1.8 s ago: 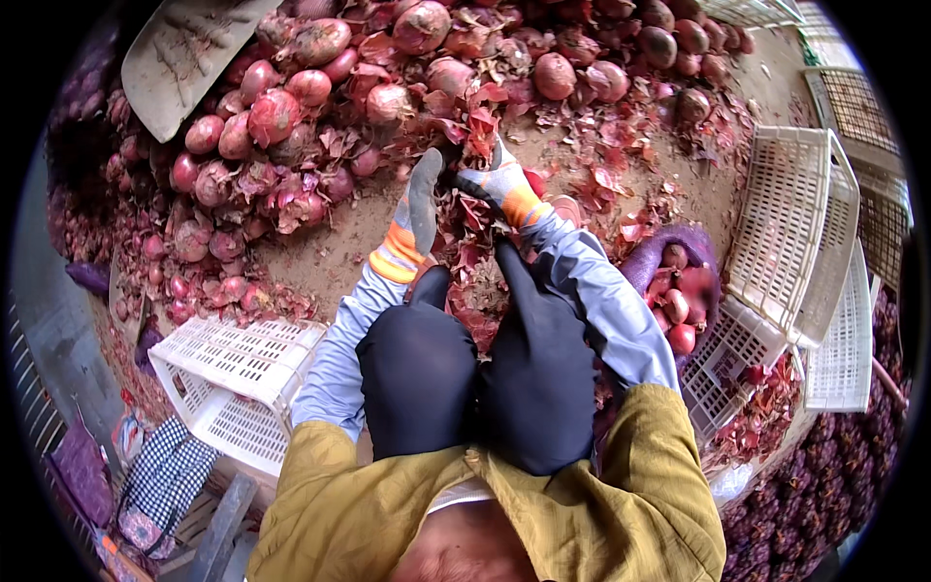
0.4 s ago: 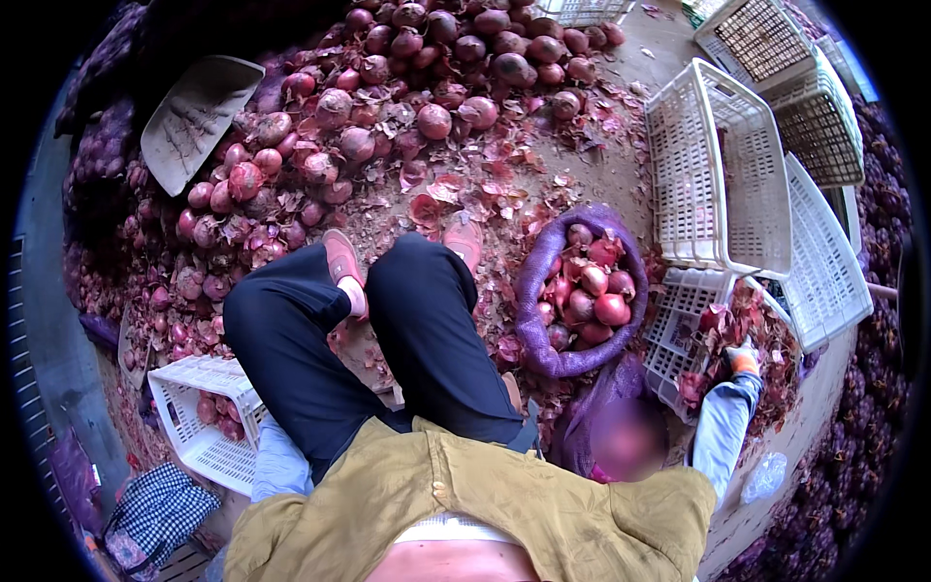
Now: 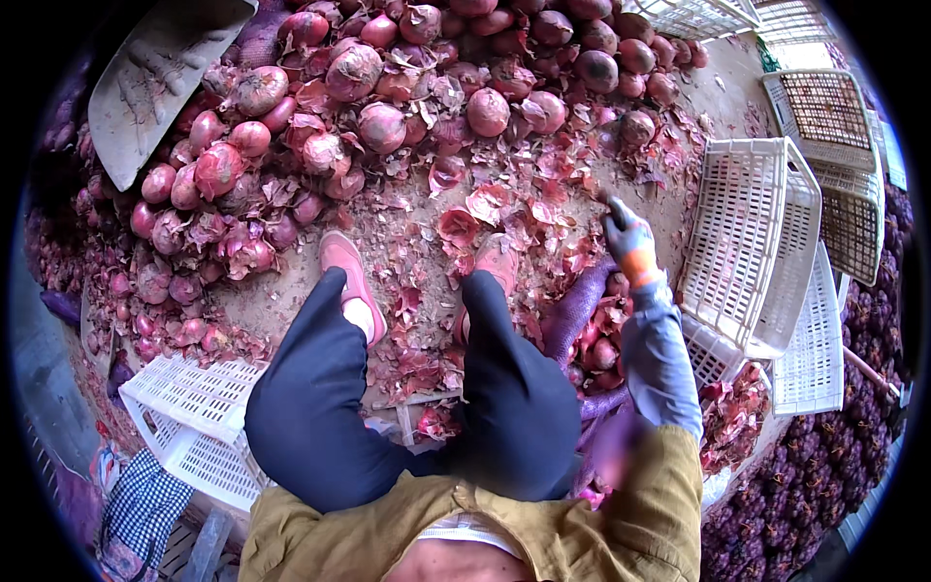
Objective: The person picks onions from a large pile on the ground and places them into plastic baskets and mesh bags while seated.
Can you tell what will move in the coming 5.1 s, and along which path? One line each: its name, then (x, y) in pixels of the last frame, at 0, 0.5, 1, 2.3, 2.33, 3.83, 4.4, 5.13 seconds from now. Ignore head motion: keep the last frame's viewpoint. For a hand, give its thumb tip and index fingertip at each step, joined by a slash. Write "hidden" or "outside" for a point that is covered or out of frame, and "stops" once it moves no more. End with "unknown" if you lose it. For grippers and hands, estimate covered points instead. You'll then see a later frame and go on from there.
red onion with loose skin: (543, 112) (543, 112) (566, 130) (160, 416) (166, 417) hidden hidden hidden
dark red onion: (153, 282) (153, 282) (153, 282) (153, 282) (153, 282) (206, 108) (287, 65) (731, 497)
left hand: (418, 368)/(420, 349) (385, 354)/(389, 344) (334, 345)/(338, 338) (148, 405)/(136, 403) (155, 408)/(142, 410) (93, 183)/(104, 123) (167, 186)/(177, 96) (216, 123)/(246, 82)
right hand: (608, 217)/(608, 198) (525, 131)/(561, 111) (586, 140)/(550, 119) (333, 100)/(351, 57) (333, 106)/(350, 68) (129, 143)/(145, 89) (252, 44)/(306, 3) (724, 474)/(718, 446)

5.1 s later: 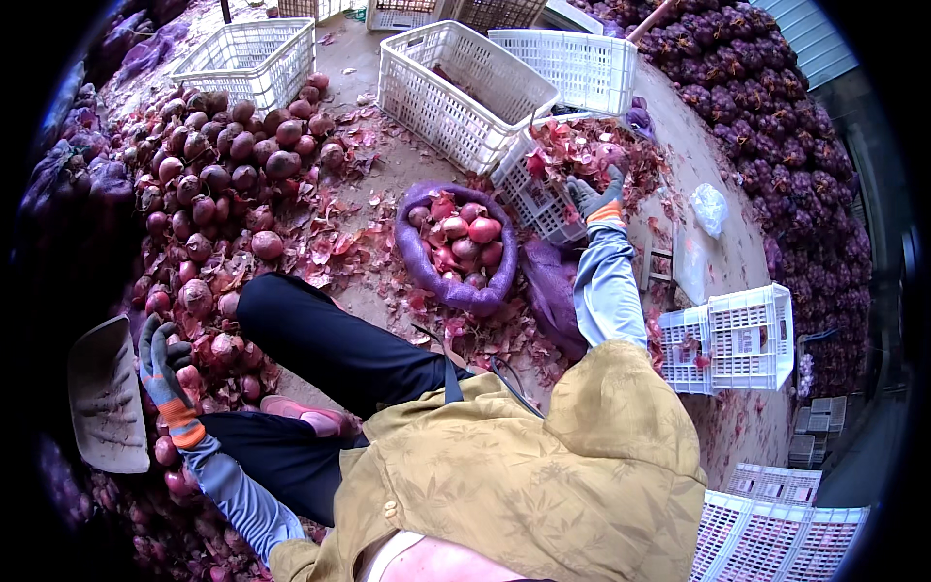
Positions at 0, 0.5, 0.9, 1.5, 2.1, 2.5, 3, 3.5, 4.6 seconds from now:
glossy red onion: (177, 484) (177, 484) (177, 484) (152, 501) (134, 343) (179, 552) hidden hidden hidden
red onion: (196, 476) (196, 476) (196, 476) (196, 476) (196, 476) (196, 476) (196, 476) (199, 470) (165, 252)
left hand: (155, 334)/(153, 317) (133, 425)/(121, 384) (202, 489)/(197, 498) (149, 519)/(147, 493) (151, 349)/(123, 349) (192, 576)/(178, 544) (203, 509)/(197, 510) (195, 478)/(187, 481) (134, 317)/(116, 327)
right hand: (601, 165)/(582, 169) (325, 177)/(308, 167) (150, 324)/(147, 322) (154, 358)/(149, 356) (131, 328)/(128, 314) (159, 347)/(156, 347) (162, 355)/(162, 355) (171, 364)/(168, 360) (173, 222)/(156, 242)

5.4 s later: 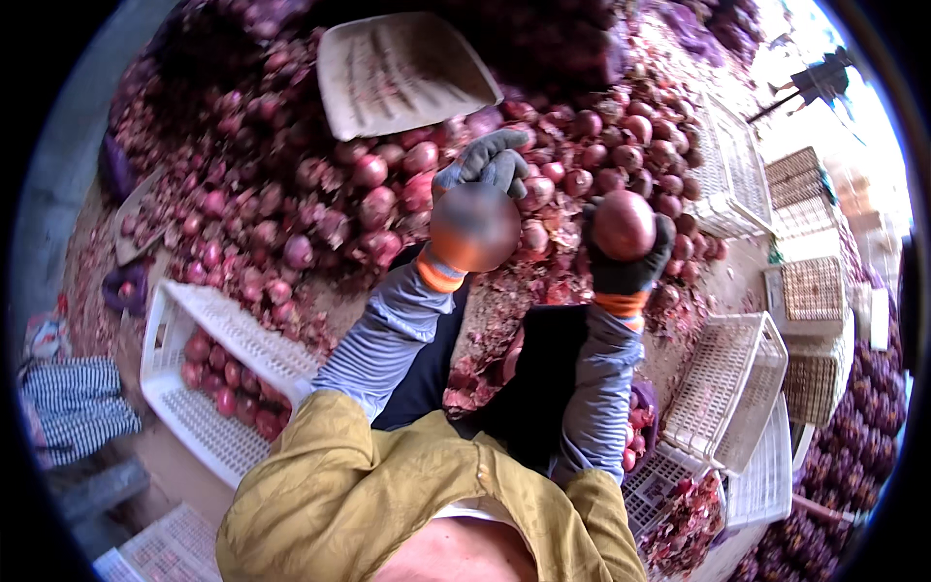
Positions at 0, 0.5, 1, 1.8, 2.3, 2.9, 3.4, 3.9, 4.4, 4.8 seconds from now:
red onion: (623, 224) (622, 234) (523, 237) hidden hidden hidden hidden hidden hidden hidden
smooth red onion: (370, 170) (372, 172) (419, 150) (561, 194) (178, 369) hidden hidden hidden hidden hidden
large pinkish red onion: (378, 207) (378, 207) (378, 207) (378, 207) (378, 207) (377, 201) (443, 160) (600, 187) (605, 236) (579, 223)
left hand: (509, 158)/(522, 139) (383, 177)/(366, 154) (396, 135)/(416, 143) (547, 239)/(553, 209) (172, 373)/(179, 328) (390, 218)/(368, 186) (445, 163)/(428, 130) (381, 197)/(370, 190) (437, 201)/(424, 167) (373, 164)/(409, 160)
right hand: (657, 225)/(632, 201) (599, 218)/(607, 198) (526, 214)/(531, 174) (594, 213)/(595, 179) (574, 193)/(552, 175) (534, 177)/(519, 171) (497, 197)/(501, 178) (656, 197)/(616, 163) (647, 220)/(625, 189) (608, 202)/(595, 179)

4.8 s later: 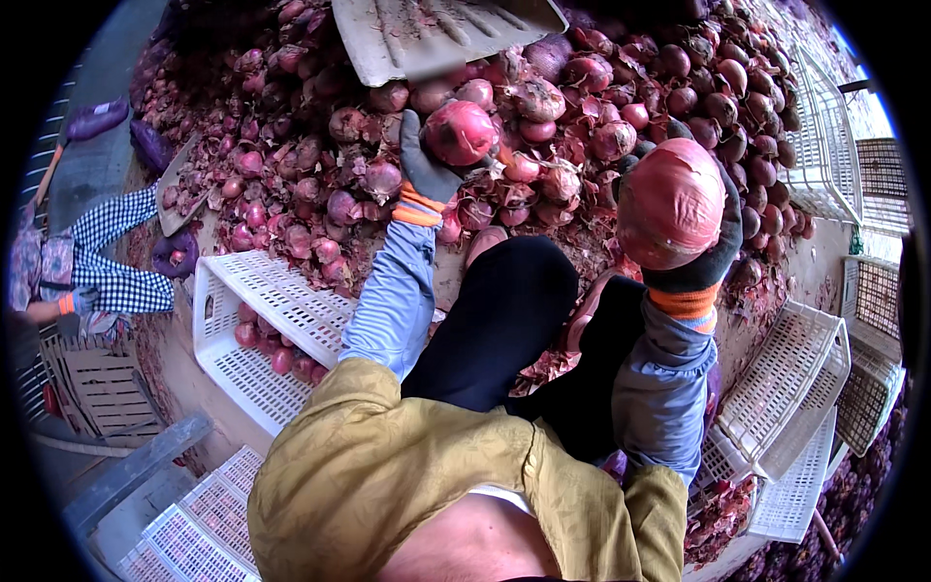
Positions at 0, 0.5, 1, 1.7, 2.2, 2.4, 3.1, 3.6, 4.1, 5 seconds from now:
large pinkish red onion: (671, 202) (201, 369) hidden hidden hidden hidden hidden hidden hidden hidden
bright red onion: (460, 132) (504, 134) (574, 140) (661, 172) (488, 250) (540, 231) (655, 220) (623, 211) (646, 236) (597, 560)
red onion with dry roots: (429, 219) (429, 219) (429, 219) (417, 174) (386, 166) (449, 142) (223, 374) hidden hidden hidden
onion with pale ragged skin: hidden hidden (468, 160) (468, 160) (468, 160) (468, 160) (468, 160) (452, 161) (662, 104) (637, 570)
left hand: (409, 113)/(455, 103) (375, 201)/(364, 173) (388, 146)/(387, 129) (382, 159)/(406, 145) (358, 128)/(371, 114) (412, 88)/(426, 77) (300, 216)/(311, 197) (474, 164)/(455, 145) (579, 116)/(612, 85) (673, 138)/(676, 130)
right hand: (712, 187)/(698, 151) (305, 273)/(277, 232) (635, 129)/(612, 92) (731, 166)/(680, 114) (457, 168)/(479, 150) (514, 142)/(517, 120) (659, 155)/(673, 132) (628, 152)/(636, 129) (647, 181)/(647, 143) outside/(607, 576)

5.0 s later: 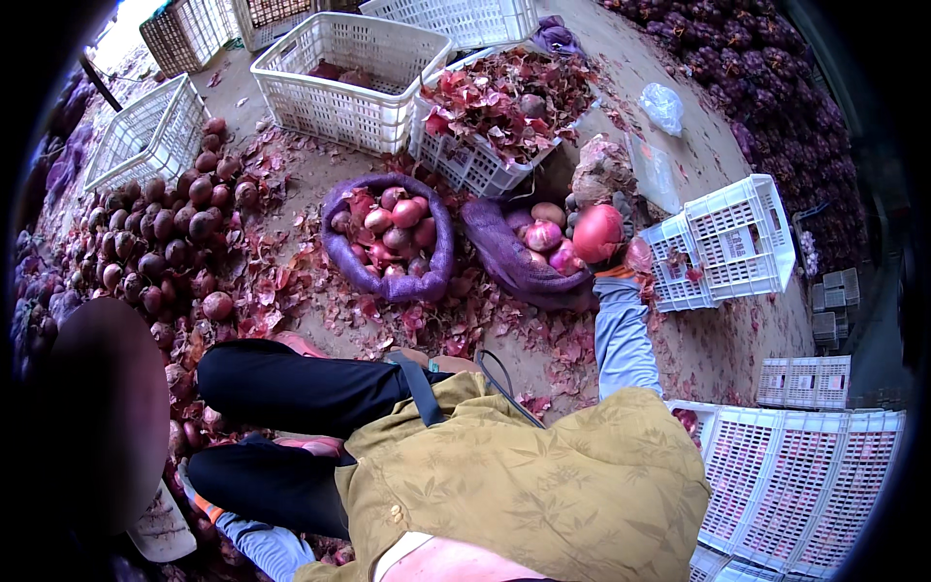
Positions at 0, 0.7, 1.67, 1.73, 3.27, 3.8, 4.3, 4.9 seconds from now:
bright red onion: (598, 233) (795, 217) hidden hidden hidden hidden hidden hidden
purple-red onion: (254, 542) (254, 542) (254, 542) (254, 540) (146, 513) (167, 561) outside hidden
purple onion: (288, 562) (288, 562) (288, 562) (288, 562) (288, 562) (288, 562) (288, 562) (298, 544)
left hand: (129, 412)/(130, 394) (170, 412)/(172, 401) (273, 520)/(262, 541) (269, 513)/(258, 538) (174, 485)/(139, 486) (185, 539)/(167, 539) outside (295, 531)/(297, 553)
right hand: (633, 209)/(620, 207) (780, 207)/(770, 189) unknown

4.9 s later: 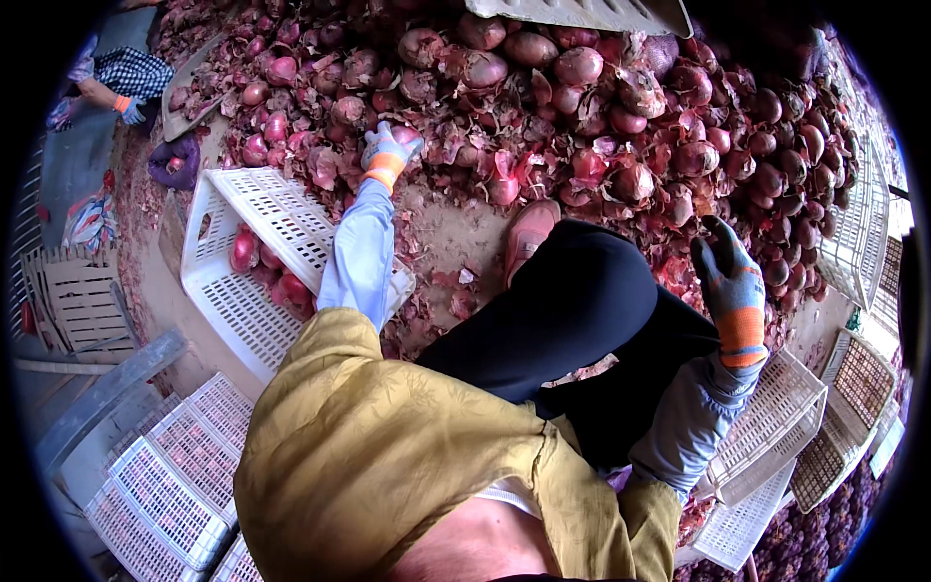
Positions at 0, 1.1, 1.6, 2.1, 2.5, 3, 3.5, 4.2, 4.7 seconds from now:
purple onion: (400, 141) (764, 256) (793, 271) (718, 466) outside outside hidden hidden hidden
oval red onion: hidden hidden hidden hidden hidden hidden hidden (405, 179) (678, 151)
left hand: (420, 144)/(384, 124) (709, 168)/(751, 187) (724, 200)/(742, 179) (745, 220)/(744, 184) (727, 197)/(720, 155) (712, 170)/(716, 148) (485, 155)/(488, 143) (404, 158)/(388, 149) (619, 101)/(624, 101)
right hand: (699, 243)/(709, 220) (733, 217)/(726, 220) (779, 292)/(798, 226) (724, 426)/(725, 404) (696, 536)/(696, 519) (747, 424)/(750, 409) (797, 279)/(779, 226) (709, 206)/(702, 174) (675, 198)/(719, 136)

